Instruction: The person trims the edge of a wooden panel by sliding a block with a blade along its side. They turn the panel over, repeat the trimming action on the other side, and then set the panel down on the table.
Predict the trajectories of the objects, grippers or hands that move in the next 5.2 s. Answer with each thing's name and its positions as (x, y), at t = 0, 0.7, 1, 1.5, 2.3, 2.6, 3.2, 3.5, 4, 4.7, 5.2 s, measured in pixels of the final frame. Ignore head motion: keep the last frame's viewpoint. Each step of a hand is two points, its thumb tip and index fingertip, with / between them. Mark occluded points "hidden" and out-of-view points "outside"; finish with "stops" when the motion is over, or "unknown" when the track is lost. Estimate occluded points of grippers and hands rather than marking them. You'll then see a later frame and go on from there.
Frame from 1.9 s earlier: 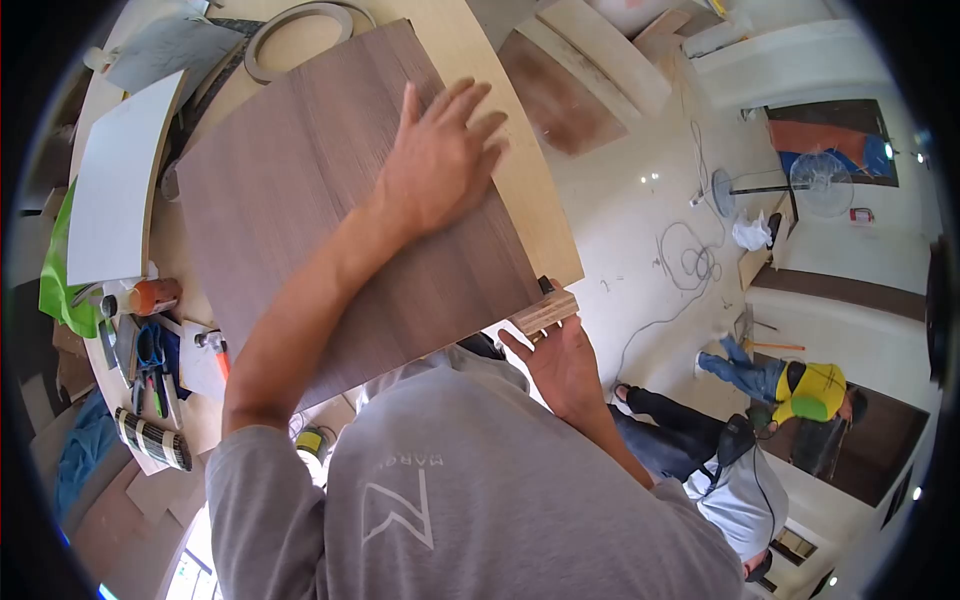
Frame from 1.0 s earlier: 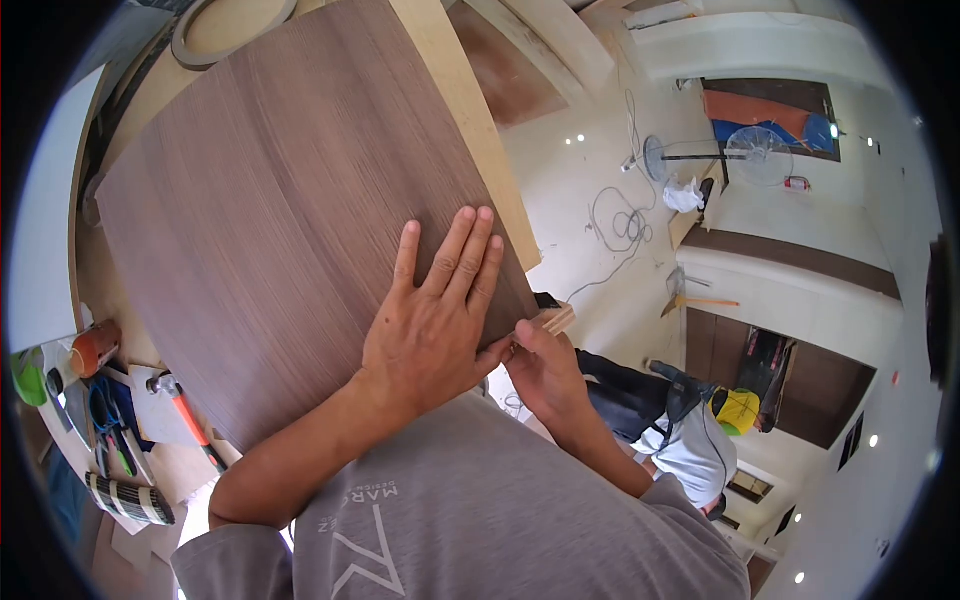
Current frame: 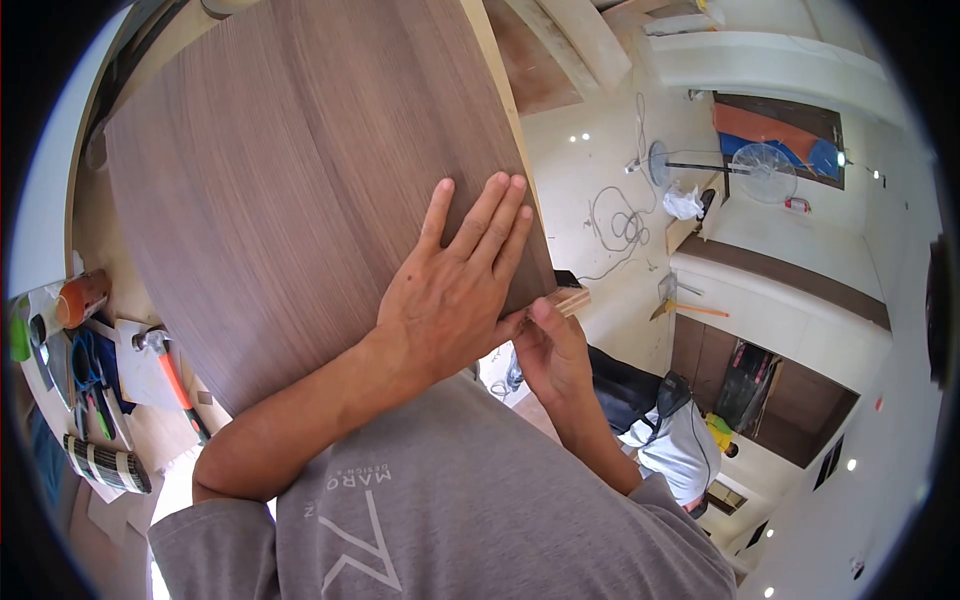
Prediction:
brown wood-grain panel: (315, 187) (304, 195) (302, 184) (428, 163) (512, 141) (529, 150) (581, 266) (581, 266) (581, 266) (360, 260) (334, 265)
wooden trimming block with blade: (567, 300) (562, 302) (547, 323) (516, 269) (522, 222) (530, 226) (584, 238) (620, 171) (574, 269) (558, 250) (575, 245)
left hand: (528, 312)/(523, 212) (519, 311)/(515, 210) (504, 299)/(502, 199) (484, 298)/(494, 200) (518, 283)/(520, 194) (514, 259)/(519, 189) (586, 238)/(538, 183) (633, 200)/(610, 128) (573, 294)/(560, 239) (443, 270)/(480, 234) (471, 282)/(485, 247)
right hand: (541, 302)/(540, 270) (539, 312)/(542, 288) (569, 322)/(535, 292) (537, 268)/(513, 246) (520, 261)/(518, 189) (529, 265)/(527, 191) (573, 292)/(591, 180) (599, 245)/(657, 147) (587, 264)/(591, 237) (573, 255)/(602, 226) (587, 258)/(588, 224)

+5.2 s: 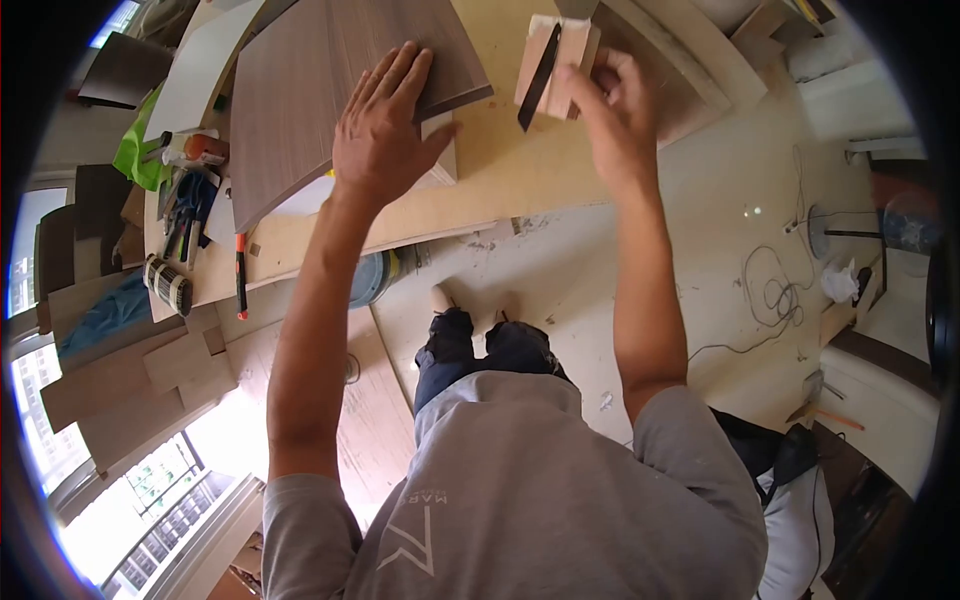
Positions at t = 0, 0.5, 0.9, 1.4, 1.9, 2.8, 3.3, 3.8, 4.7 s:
brown wood-grain panel: (330, 78) (318, 93) (318, 93) (326, 72) (327, 66) (361, 77) (304, 30) (327, 86) (264, 128)
wooden trimming block with blade: (555, 67) (556, 41) (534, 44) (600, 161) (615, 231) (544, 129) (608, 91) (587, 153) (512, 70)
left hand: (444, 108)/(430, 50) (576, 23)/(574, 3) (540, 39)/outside (439, 138)/(417, 85) (492, 76)/(477, 62) (249, 89)/(271, 88) (212, 144)/(229, 121) (289, 197)/(294, 183) (361, 48)/(376, 57)
right hand: (561, 68)/(580, 59) (542, 91)/(606, 29) (536, 74)/outside (615, 170)/(625, 136) (638, 239)/(640, 204) (592, 101)/(542, 83) (647, 67)/(602, 50) (632, 141)/(615, 122) (523, 117)/outside

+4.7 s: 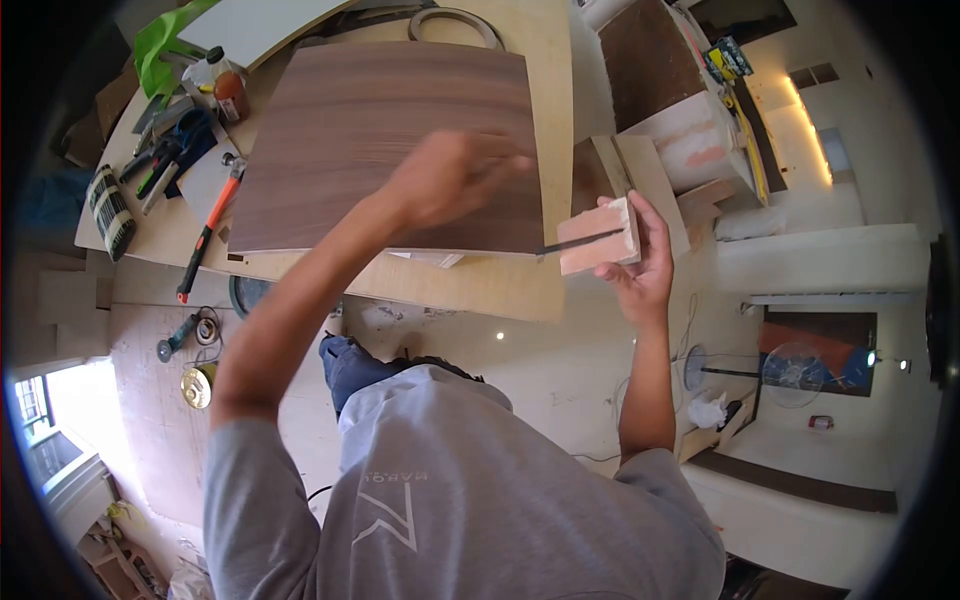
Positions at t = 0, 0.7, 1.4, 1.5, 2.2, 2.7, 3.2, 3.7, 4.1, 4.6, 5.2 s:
brown wood-grain panel: (390, 147) (407, 144) (405, 154) (401, 156) (406, 156) (410, 137) (411, 134) (420, 134) stops
wooden trimming block with blade: (597, 237) (573, 244) (572, 255) (573, 257) (570, 257) (570, 262) (568, 260) (564, 257) (563, 253) stops
left hand: (525, 160)/(511, 162) (574, 191)/(529, 183) (573, 193)/(546, 184) (572, 193)/(546, 181) (573, 194)/(545, 186) (567, 191)/(546, 192) (570, 192)/(533, 194) (566, 193)/(530, 197) (564, 192)/(531, 195) (547, 204)/(531, 202) (553, 193)/(530, 195)
right hand: (596, 273)/(633, 192) (558, 272)/(588, 209) (605, 261)/(591, 234) (604, 265)/(596, 233) (600, 262)/(587, 235) (602, 259)/(579, 245) (604, 247)/(570, 242) (600, 243)/(569, 245) (597, 241)/(566, 244) (591, 236)/(569, 247) (589, 248)/(562, 246)

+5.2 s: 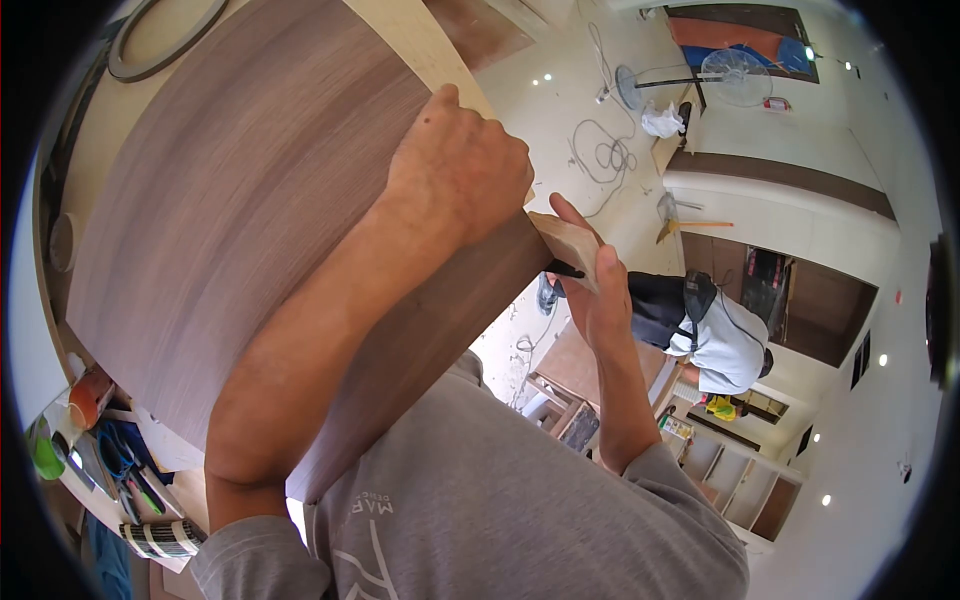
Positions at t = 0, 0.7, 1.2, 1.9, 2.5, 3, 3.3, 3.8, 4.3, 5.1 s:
brown wood-grain panel: (293, 228) (268, 244) (260, 242) (259, 243) (255, 249) (352, 241) (387, 298) (530, 378) (519, 362) (496, 347)
wooden trimming block with blade: (567, 249) (575, 249) (561, 248) (557, 248) (548, 232) (541, 221) (549, 251) (554, 272) stops
left hand: (510, 158)/(479, 175) (510, 159)/(472, 179) (497, 176)/(477, 179) (493, 172)/(472, 186) (506, 178)/(483, 189) (524, 158)/(476, 175) (524, 152)/(470, 166) (579, 267)/(571, 247) (561, 266)/(562, 264) (558, 264)/(550, 244)
right hand: (611, 240)/(553, 209) (607, 190)/(549, 199) (573, 193)/(528, 216) (570, 195)/(530, 215) (556, 211)/(524, 218) (554, 179)/(526, 204) (577, 215)/(535, 224) (589, 241)/(540, 248) (589, 229)/(537, 236) (595, 230)/(539, 237)

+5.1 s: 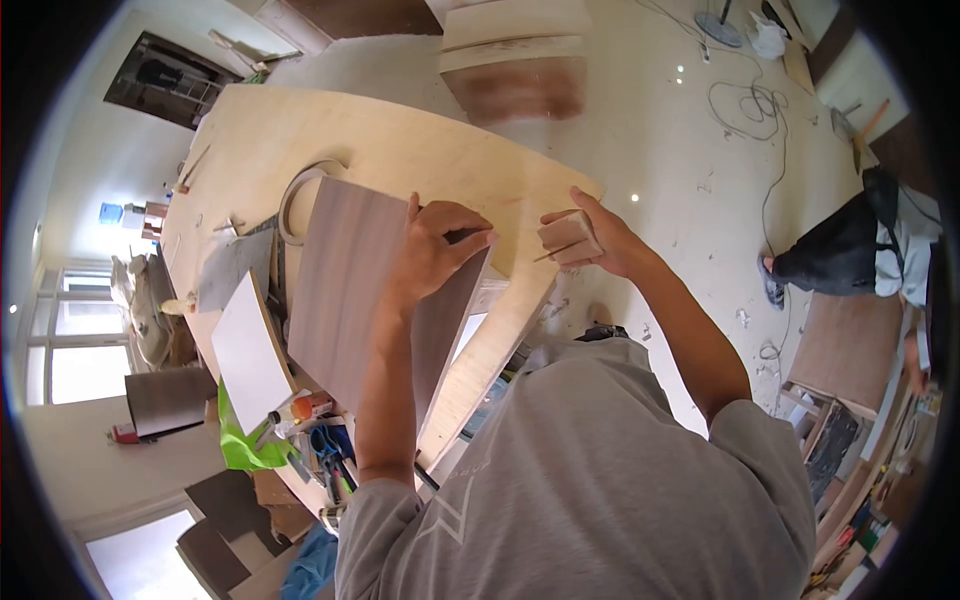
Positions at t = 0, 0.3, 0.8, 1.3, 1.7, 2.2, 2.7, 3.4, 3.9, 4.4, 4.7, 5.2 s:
wooden trimming block with blade: (570, 238) (567, 245) (537, 224) (502, 220) (503, 218) (504, 222) (545, 228) (593, 236) (565, 245) (592, 317) (581, 320) (543, 252)
left hand: (490, 239)/(483, 229) (491, 224)/(486, 223) (457, 185)/(451, 194) (457, 188)/(448, 211) (451, 192)/(450, 204) (452, 204)/(454, 210) (457, 195)/(454, 214) (454, 197)/(446, 220) (545, 296)/(565, 269) (564, 341)/(579, 273) (549, 339)/(565, 298) (477, 194)/(459, 217)
right hand: (575, 189)/(545, 224) (570, 192)/(542, 230) (513, 170)/(517, 207) (457, 184)/(489, 212) (457, 184)/(492, 209) (460, 189)/(492, 210) (490, 201)/(504, 210) (621, 199)/(573, 209) (563, 288)/(590, 171) (613, 253)/(552, 271) (633, 293)/(570, 283) (575, 225)/(535, 236)

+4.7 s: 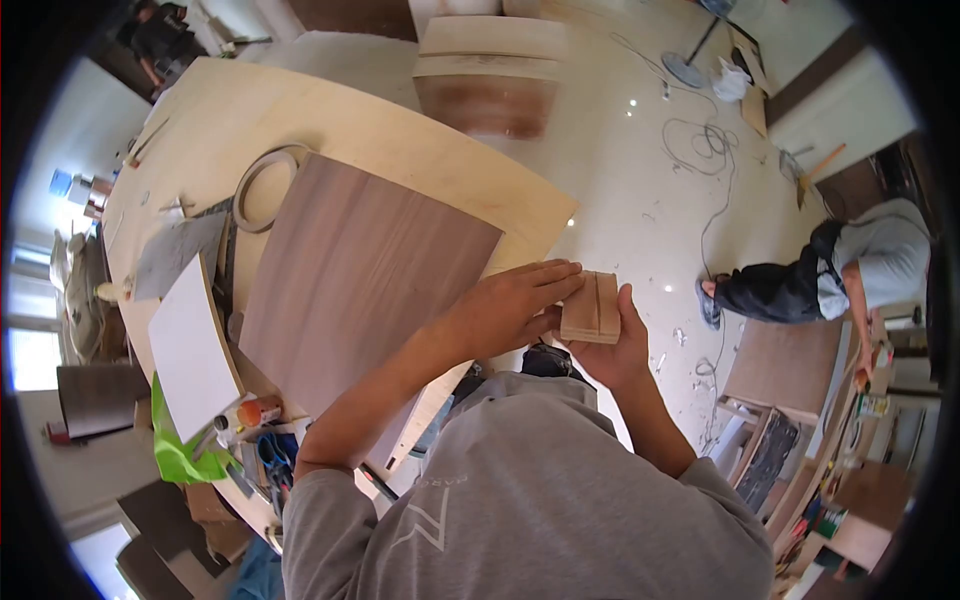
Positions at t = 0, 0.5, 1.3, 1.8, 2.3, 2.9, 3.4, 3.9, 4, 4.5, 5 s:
brown wood-grain panel: (360, 285) (363, 291) (371, 303) (305, 303) (406, 298) stops
wooden trimming block with blade: (590, 306) (534, 248) (492, 170) (561, 229) (531, 206) (385, 158) (371, 142) (368, 137) (363, 135) (355, 117) (351, 131)
left hand: (559, 323)/(578, 283) (486, 181)/(459, 204) (432, 133)/(413, 166) (263, 123)/(257, 150) (306, 138)/(307, 167) (333, 146)/(325, 142) (372, 146)/(338, 139) (327, 150)/(324, 149) (328, 151)/(326, 149) (323, 145)/(324, 141) (327, 153)/(327, 151)
right hand: (635, 283)/(577, 272) (568, 224)/(525, 233) (510, 137)/(482, 152) (569, 202)/(540, 204) (536, 176)/(511, 191) (380, 130)/(373, 156) (369, 104)/(361, 136) (361, 110)/(362, 140) (352, 109)/(360, 140) (334, 111)/(341, 134) (307, 109)/(349, 136)

